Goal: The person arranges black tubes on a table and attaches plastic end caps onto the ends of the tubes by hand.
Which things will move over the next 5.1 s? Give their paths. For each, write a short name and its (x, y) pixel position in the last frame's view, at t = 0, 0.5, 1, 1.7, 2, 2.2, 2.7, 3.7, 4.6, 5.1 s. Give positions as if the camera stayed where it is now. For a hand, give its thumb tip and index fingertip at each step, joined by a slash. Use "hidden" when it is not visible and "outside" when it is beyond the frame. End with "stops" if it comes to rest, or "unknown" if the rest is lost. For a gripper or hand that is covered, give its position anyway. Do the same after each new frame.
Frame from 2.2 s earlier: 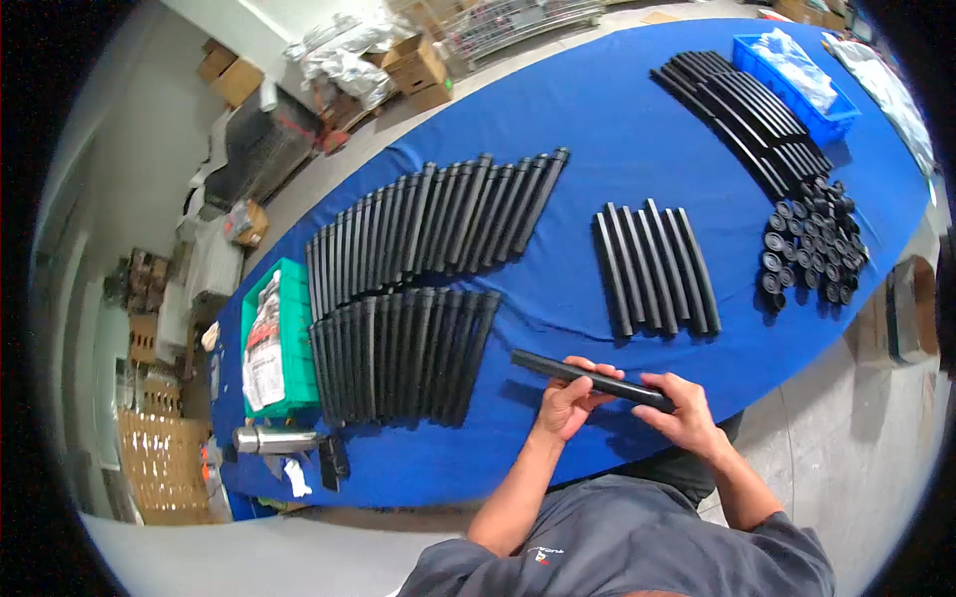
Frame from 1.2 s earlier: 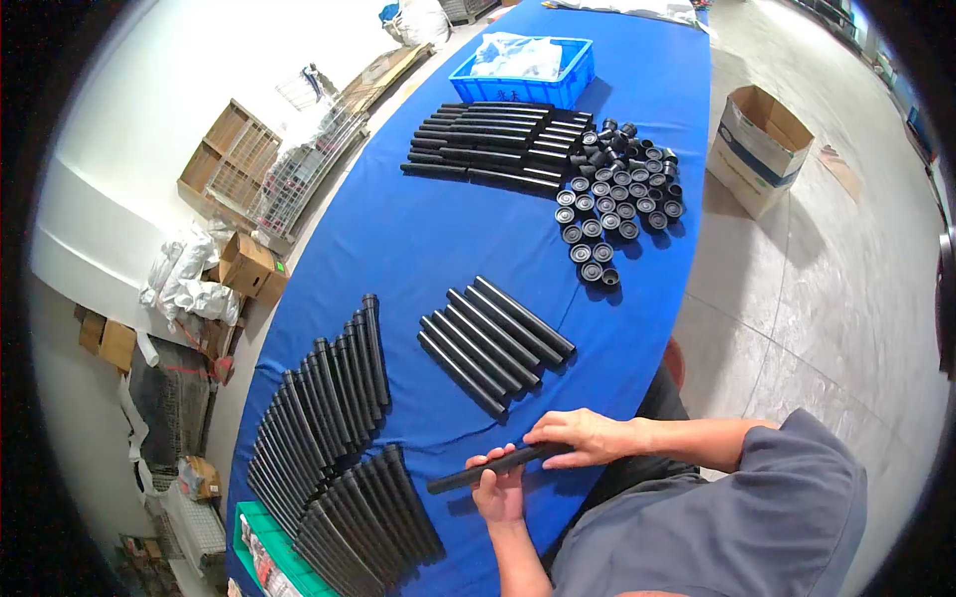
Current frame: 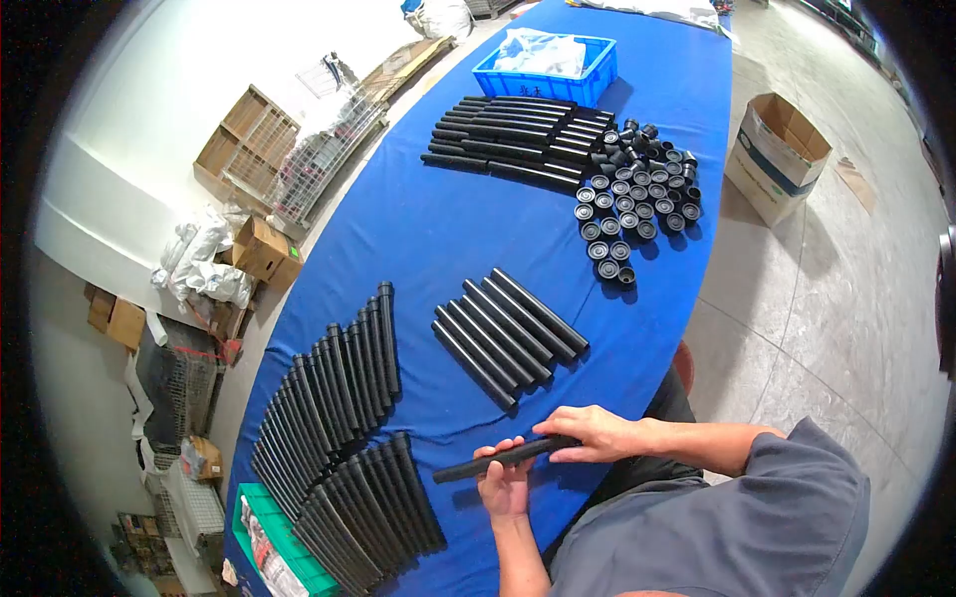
black tube with end cap: (506, 457) (506, 457) (516, 443) (525, 466) (524, 463) (519, 458) (316, 387) (328, 386) hidden hidden
black tube: (475, 364) (475, 364) (475, 364) (475, 364) (475, 364) (475, 364) (475, 364) (475, 364) (464, 412) (486, 470)
left hand: (495, 467)/(489, 450) (492, 466)/(486, 450) (527, 464)/(529, 456) (542, 466)/(529, 455) (539, 466)/(526, 448) (524, 465)/(513, 449) (320, 388)/(308, 385) (344, 368)/(330, 362) (465, 409)/(445, 398) (496, 479)/(481, 459)
right hand: (555, 456)/(541, 433) (557, 461)/(542, 439) (560, 438)/(553, 427) (569, 460)/(556, 436) (566, 448)/(558, 431) (559, 437)/(552, 416) (567, 425)/(565, 408) (566, 422)/(566, 411) (599, 374)/(603, 358) (623, 289)/(634, 270)

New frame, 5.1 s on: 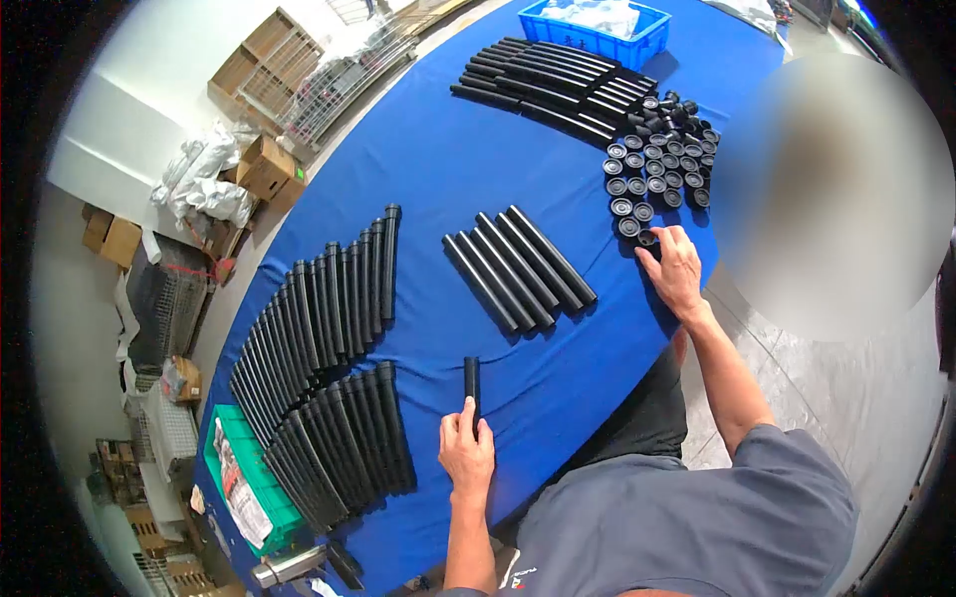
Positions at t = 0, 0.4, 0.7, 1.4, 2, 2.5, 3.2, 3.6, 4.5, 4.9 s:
black tube: (471, 413) (471, 412) (471, 412) (446, 433) (467, 453) (466, 451) (465, 449) (465, 446) (438, 463) (458, 456)
black plastic end cap: (647, 240) (567, 358) stops
left hand: (482, 424)/(469, 400) (480, 423)/(469, 400) (482, 424)/(470, 400) (451, 445)/(438, 426) (481, 461)/(457, 447) (464, 456)/(460, 446) (467, 455)/(464, 451) (472, 458)/(459, 443) (436, 462)/(425, 444) (434, 483)/(456, 465)
right hand: (641, 250)/(655, 234) (569, 373)/(573, 351) (569, 376)/(576, 337) (469, 437)/(448, 423) (491, 447)/(459, 444) (486, 449)/(462, 445) (481, 444)/(463, 442) (480, 441)/(462, 438) (473, 442)/(455, 429) (483, 445)/(459, 443)

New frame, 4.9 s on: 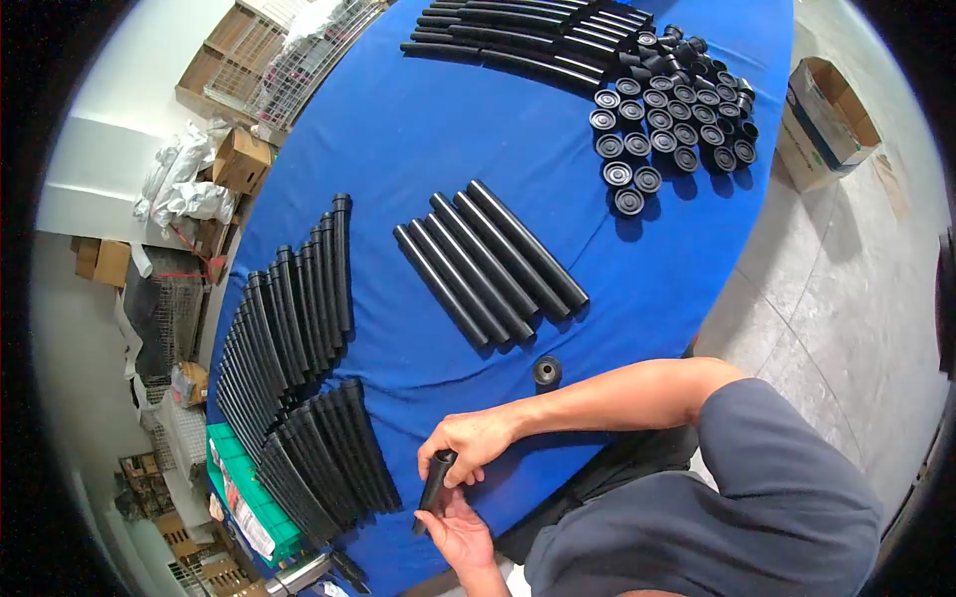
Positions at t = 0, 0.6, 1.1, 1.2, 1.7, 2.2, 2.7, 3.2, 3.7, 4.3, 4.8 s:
black tube: (432, 488) (431, 482) (436, 484) (435, 481) (439, 477) (401, 511) (436, 477) (437, 464) (443, 461) stops
black plastic end cap: (547, 373) (547, 373) (547, 373) (547, 373) (547, 373) (547, 373) (547, 373) (544, 404) (529, 428) stops
left hand: (410, 516)/(433, 495) (443, 487)/(422, 480) (443, 498)/(425, 478) (446, 494)/(424, 477) (459, 495)/(456, 484) (399, 519)/(389, 492) (481, 468)/(466, 440) (477, 458)/(467, 437) (485, 456)/(474, 435) (489, 453)/(478, 434) (493, 446)/(487, 429)
right hand: (453, 487)/(429, 480) (453, 485)/(422, 482) (454, 486)/(431, 481) (451, 483)/(430, 480) (440, 485)/(432, 474) (453, 507)/(439, 482) (530, 455)/(524, 411) (542, 420)/(531, 393) (522, 450)/(509, 418) (517, 456)/(505, 427) (521, 454)/(510, 426)

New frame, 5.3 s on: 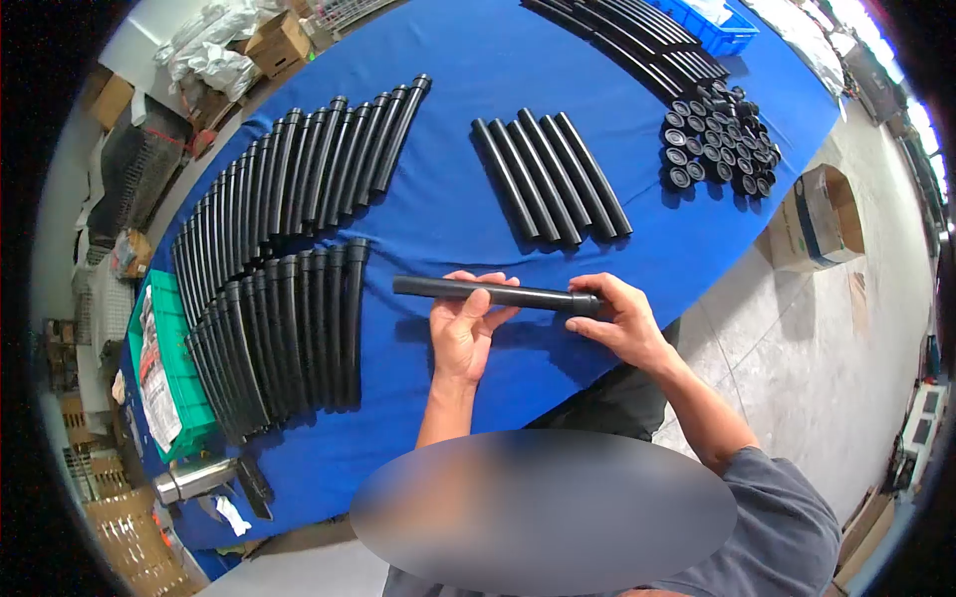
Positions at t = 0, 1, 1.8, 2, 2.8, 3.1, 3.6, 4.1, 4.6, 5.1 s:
black plastic end cap: (586, 304) (579, 295) (583, 295) (582, 301) (580, 329) (581, 330) (579, 332) (582, 333) (578, 341) (574, 338)
right hand: (570, 320)/(574, 282) (568, 324)/(580, 252) (556, 310)/(560, 283) (557, 315)/(564, 286) (556, 331)/(556, 304) (554, 334)/(556, 303) (554, 335)/(554, 305) (552, 338)/(554, 304) (546, 349)/(545, 325) (550, 348)/(553, 311)

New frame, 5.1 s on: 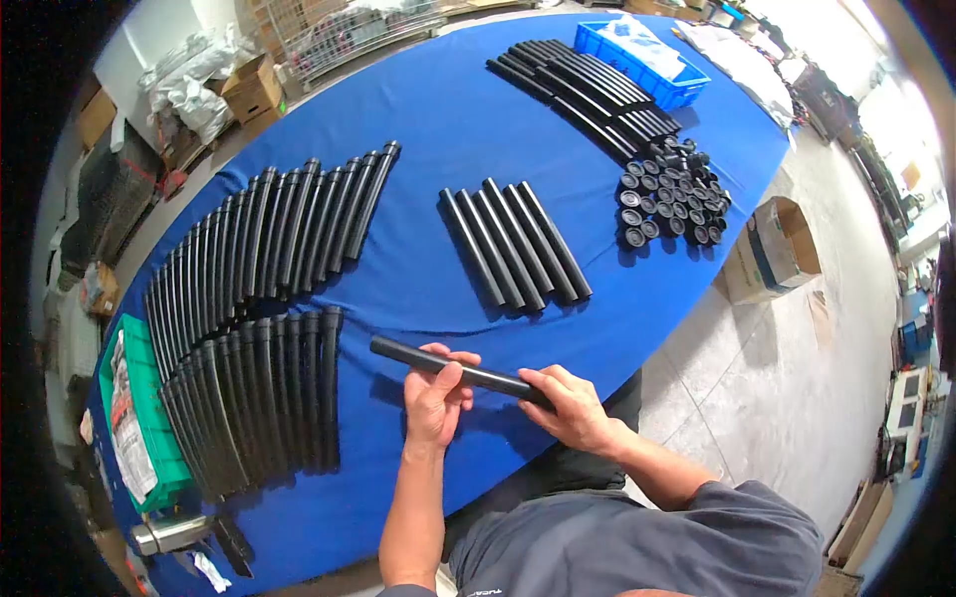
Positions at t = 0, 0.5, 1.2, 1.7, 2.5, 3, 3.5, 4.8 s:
right hand: (522, 408)/(522, 374) (520, 408)/(513, 392) (518, 409)/(517, 379) (519, 402)/(519, 372) (516, 403)/(519, 368) (515, 410)/(514, 379) stops

